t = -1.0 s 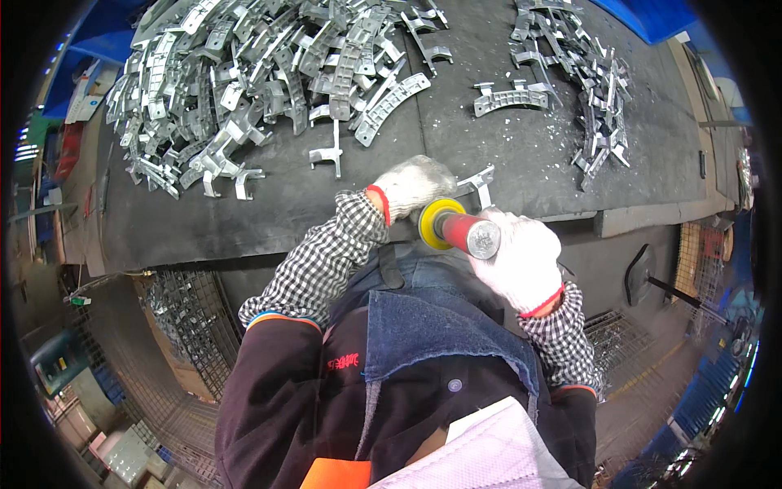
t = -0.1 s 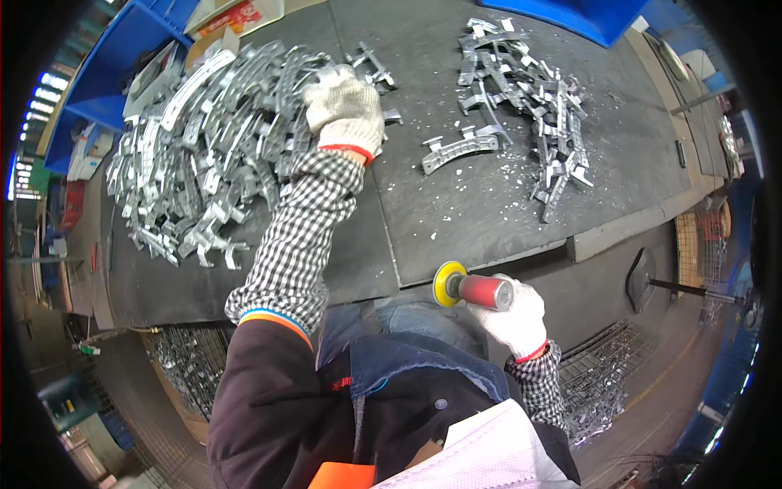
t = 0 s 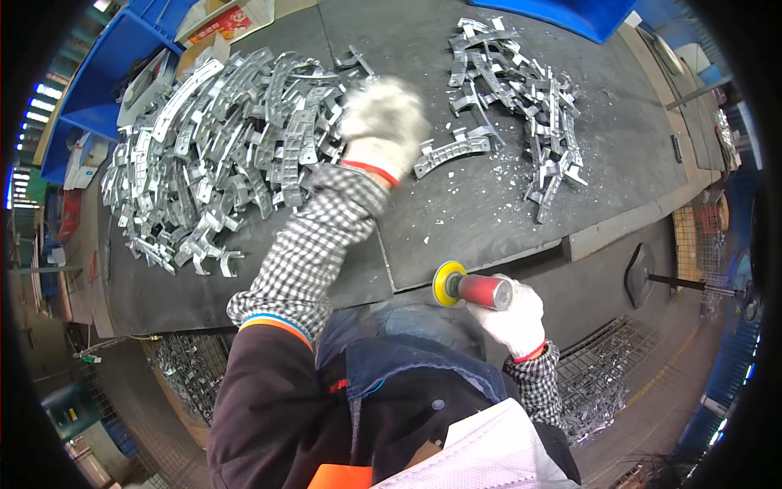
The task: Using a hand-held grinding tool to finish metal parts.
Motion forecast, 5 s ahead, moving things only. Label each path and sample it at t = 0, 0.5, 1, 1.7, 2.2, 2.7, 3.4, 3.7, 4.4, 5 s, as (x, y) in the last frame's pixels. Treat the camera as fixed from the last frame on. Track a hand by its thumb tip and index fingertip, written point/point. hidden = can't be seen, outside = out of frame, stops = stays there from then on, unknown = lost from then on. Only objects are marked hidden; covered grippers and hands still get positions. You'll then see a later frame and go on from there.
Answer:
red grinder with yellow disc: (474, 289) (466, 281) (447, 275) (445, 277) (426, 281) (438, 290) (460, 287) (479, 281) (463, 272) (436, 266)
curved metal bracket: (452, 149) (403, 244) (398, 248) (397, 248) (412, 236) (410, 235) (404, 173) hidden hidden hidden
curved metal bracket: (478, 111) (478, 111) (478, 111) (478, 111) (478, 111) (478, 111) (478, 111) (478, 111) (394, 232) (384, 246)
left hand: (418, 130)/(403, 110) (401, 250)/(398, 249) (396, 255)/(395, 261) (397, 251)/(393, 260) (414, 243)/(410, 229) (412, 234)/(409, 245) (399, 182)/(398, 172) (354, 72)/(350, 75) (399, 238)/(399, 226) (390, 251)/(388, 247)
right hand: (469, 304)/(480, 291) (462, 299)/(478, 277) (451, 290)/(469, 268) (452, 291)/(465, 269) (436, 298)/(447, 273) (443, 304)/(453, 285) (460, 309)/(467, 287) (476, 295)/(485, 279) (462, 288)/(480, 266) (441, 283)/(458, 258)

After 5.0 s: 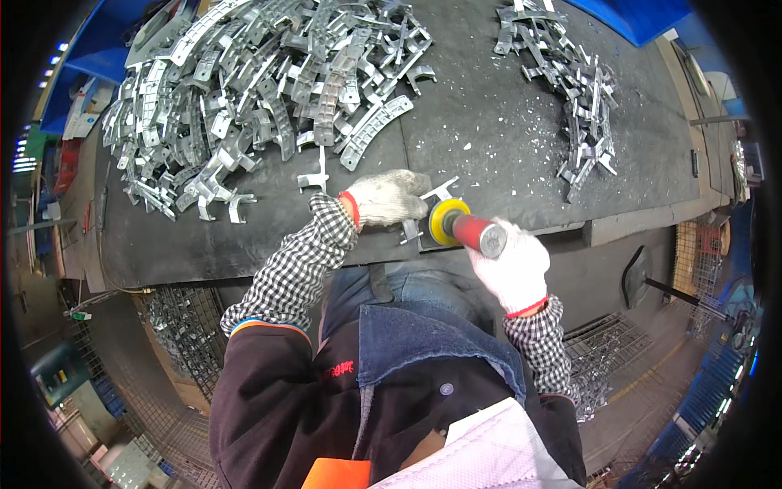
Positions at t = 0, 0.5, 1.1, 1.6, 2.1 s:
red grinder with yellow disc: (468, 230) (473, 222) (443, 242) (458, 250) (464, 236)
curved metal bracket: (422, 200) (422, 197) (432, 194) (435, 195) (459, 176)
left hand: (423, 208)/(419, 204) (423, 209)/(422, 209) (438, 196)/(429, 204) (444, 196)/(439, 201) (444, 190)/(441, 185)
right hand: (471, 248)/(491, 225) (474, 238)/(493, 217) (455, 259)/(469, 238) (460, 270)/(472, 246) (465, 253)/(475, 238)

